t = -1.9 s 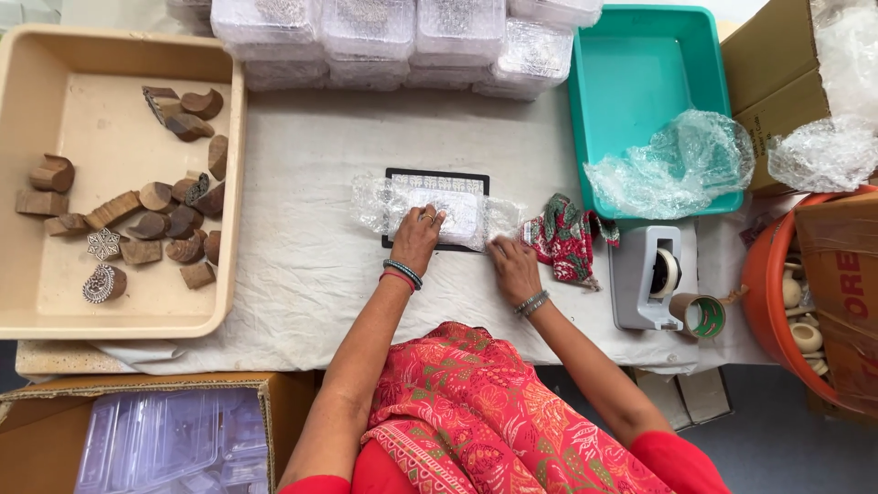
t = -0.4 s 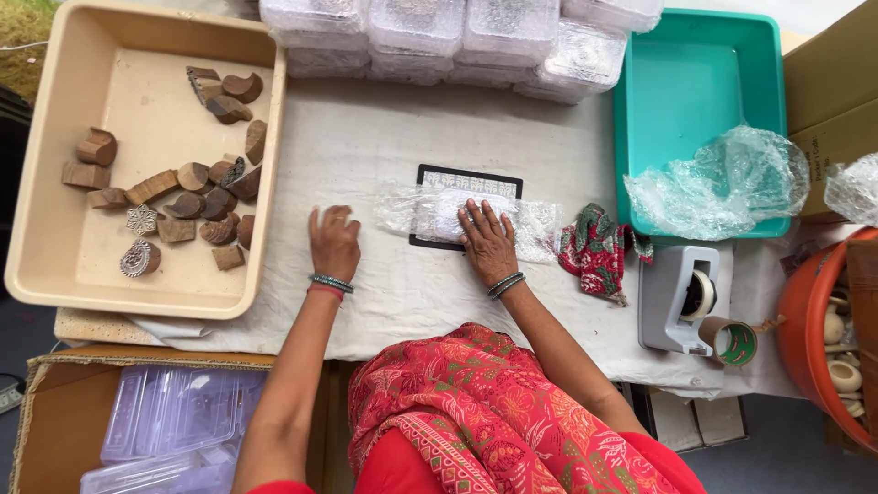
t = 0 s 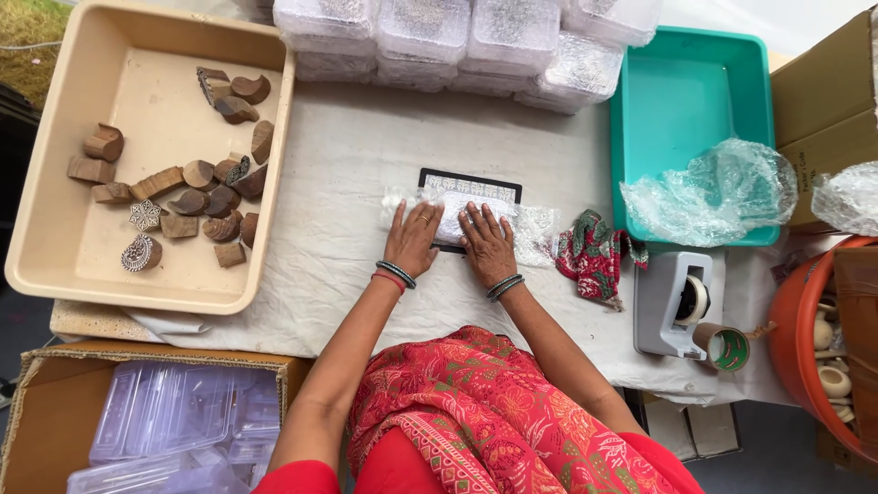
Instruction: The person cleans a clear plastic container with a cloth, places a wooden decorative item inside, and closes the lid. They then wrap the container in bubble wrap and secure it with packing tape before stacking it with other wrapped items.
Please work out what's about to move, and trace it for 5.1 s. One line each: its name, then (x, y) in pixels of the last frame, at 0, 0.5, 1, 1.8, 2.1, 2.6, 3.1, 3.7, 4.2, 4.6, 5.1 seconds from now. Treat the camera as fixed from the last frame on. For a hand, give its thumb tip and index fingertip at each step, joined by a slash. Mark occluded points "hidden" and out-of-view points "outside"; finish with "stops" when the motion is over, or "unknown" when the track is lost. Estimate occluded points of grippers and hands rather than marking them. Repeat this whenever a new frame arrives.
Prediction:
left hand: (433, 243)/(439, 203) (431, 226)/(439, 208) (389, 218)/(381, 210) (404, 203)/(401, 196) (399, 201)/(398, 186) (420, 205)/(423, 198) (456, 206)/(455, 214) (454, 233)/(455, 201) (456, 231)/(460, 204) (459, 231)/(466, 203) (464, 241)/(473, 213)
right hand: (462, 238)/(460, 211) (470, 243)/(467, 218) (435, 224)/(433, 209) (435, 225)/(434, 215) (428, 227)/(432, 218) (433, 224)/(438, 212) (459, 213)/(460, 194) (461, 211)/(462, 202) (466, 216)/(472, 204) (487, 216)/(487, 206) (473, 238)/(470, 226)

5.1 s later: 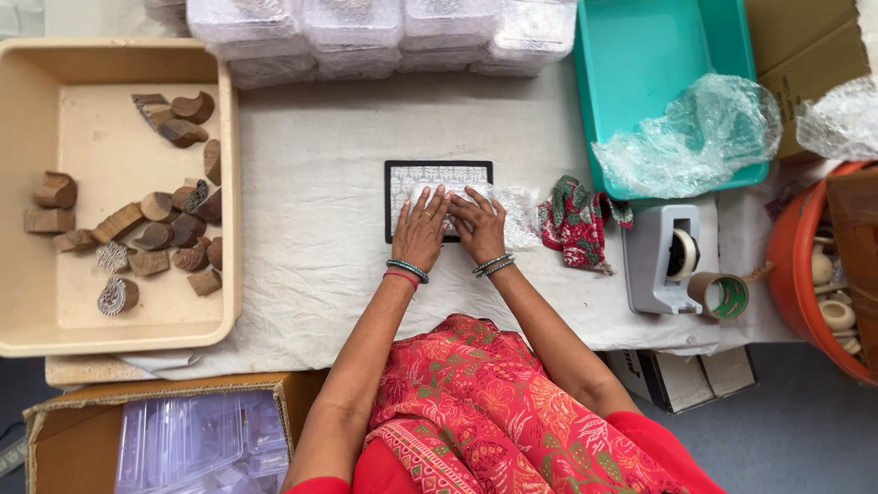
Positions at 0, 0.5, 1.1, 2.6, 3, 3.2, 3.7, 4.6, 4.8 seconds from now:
right hand: (454, 218)/(449, 207) (476, 234)/(479, 202) (504, 218)/(505, 209) (487, 219)/(493, 214) (489, 221)/(488, 195) (490, 225)/(484, 211) (488, 214)/(493, 199) (494, 206)/(507, 198) (487, 202)/(498, 190)

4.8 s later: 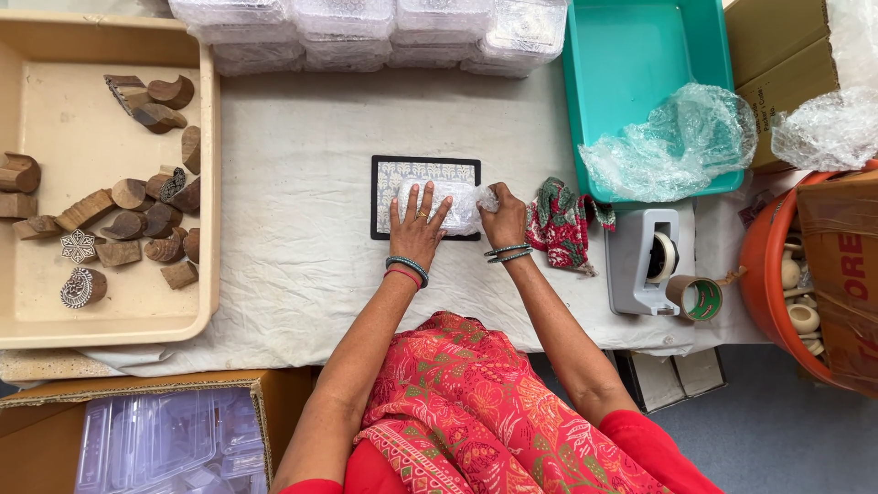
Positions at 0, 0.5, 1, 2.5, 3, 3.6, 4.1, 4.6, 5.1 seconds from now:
left hand: (445, 232)/(452, 196) (445, 233)/(452, 196) (439, 236)/(443, 191) (452, 241)/(448, 195) (441, 224)/(449, 200) (447, 235)/(442, 202) (429, 219)/(422, 183) (436, 208)/(436, 198) (451, 227)/(438, 204)
right hand: (479, 202)/(490, 190) (458, 201)/(465, 190) (453, 223)/(449, 197) (462, 194)/(473, 172) (460, 230)/(464, 210) (454, 213)/(441, 190) (452, 214)/(442, 173) (452, 216)/(440, 195) (453, 214)/(439, 193)

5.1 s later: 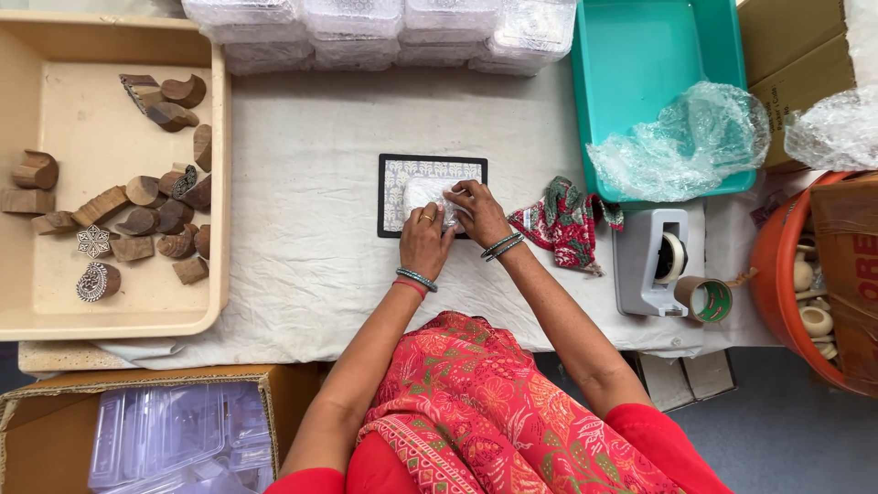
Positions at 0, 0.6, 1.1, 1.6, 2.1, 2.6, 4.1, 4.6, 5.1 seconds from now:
plastic container in bubble wrap: (442, 204) (445, 205) (444, 204) (447, 203) (449, 203) (459, 197) (454, 194) stops
strip of clear tape: hidden hidden hidden hidden hidden hidden (681, 281) (677, 306) (684, 301)
left hand: (456, 228)/(443, 205) (442, 217)/(432, 189) (438, 217)/(440, 197) (443, 218)/(443, 191) (440, 224)/(447, 195) (451, 218)/(455, 196) (452, 213)/(454, 191) (451, 212)/(452, 190) (443, 215)/(448, 192)
right hand: (458, 215)/(445, 194) (457, 217)/(442, 196) (471, 199)/(466, 180) (450, 209)/(447, 194) (465, 212)/(450, 186) (584, 256)/(577, 243) (685, 285)/(684, 288) (678, 316)/(679, 322) (689, 330)/(696, 325)

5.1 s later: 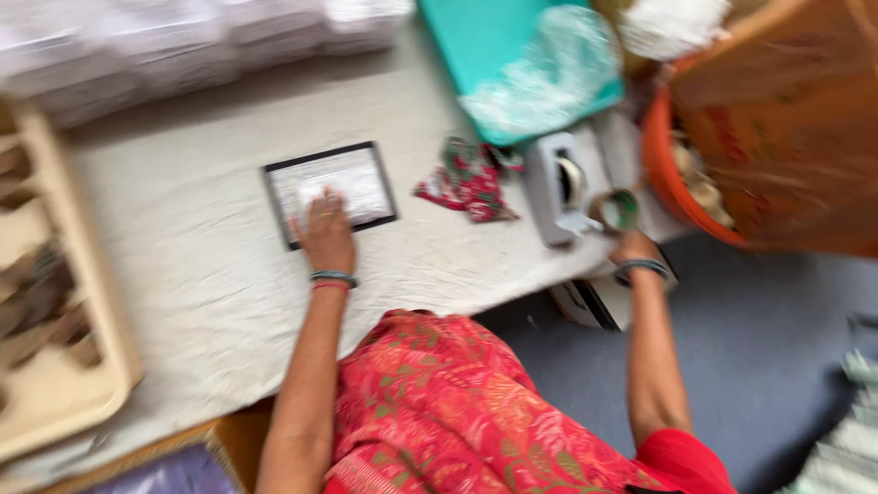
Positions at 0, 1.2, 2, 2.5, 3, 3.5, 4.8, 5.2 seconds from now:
plastic container in bubble wrap: (342, 196) (346, 208) (348, 209) (345, 204) (343, 200) (345, 199) (359, 192) (359, 191)
strip of clear tape: (598, 229) (344, 192) (351, 202) hidden hidden hidden hidden hidden
left hand: (342, 220)/(339, 196) (348, 233)/(344, 200) (348, 231)/(344, 200) (343, 229)/(342, 199) (331, 219)/(310, 183) (334, 215)/(328, 206) (350, 217)/(347, 195) (350, 217)/(351, 201)
right hand: (610, 255)/(614, 248) (343, 190)/(356, 187) (357, 194)/(372, 178) (379, 185)/(393, 158) (366, 218)/(345, 202) (371, 222)/(347, 203) (547, 232)/(550, 225) (594, 216)/(591, 217)

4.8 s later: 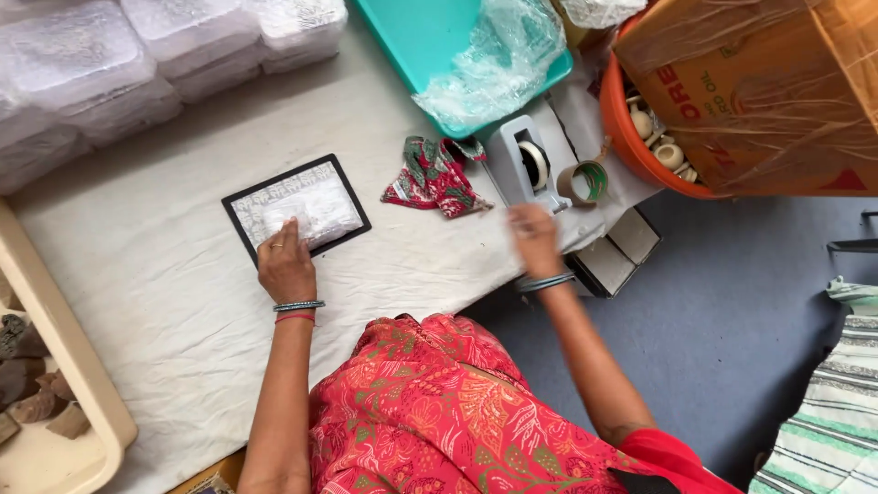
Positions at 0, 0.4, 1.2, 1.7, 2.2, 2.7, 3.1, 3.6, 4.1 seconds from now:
strip of clear tape: hidden (548, 191) (555, 207) (563, 203) (351, 224) (303, 222) (305, 220) (306, 225) hidden
left hand: (304, 243)/(296, 221) (303, 243)/(301, 227) (294, 248)/(298, 226) (292, 256)/(295, 225) (300, 261)/(296, 227) (303, 261)/(297, 228) (307, 262)/(293, 229) (308, 259)/(294, 228) (268, 234)/(260, 227)
right hand: (507, 219)/(509, 212) (553, 193)/(551, 194) (561, 216)/(561, 220) (573, 219)/(576, 215) (357, 221)/(373, 220) (302, 220)/(317, 214) (305, 221)/(312, 208) (312, 224)/(332, 192) (345, 190)/(353, 187)

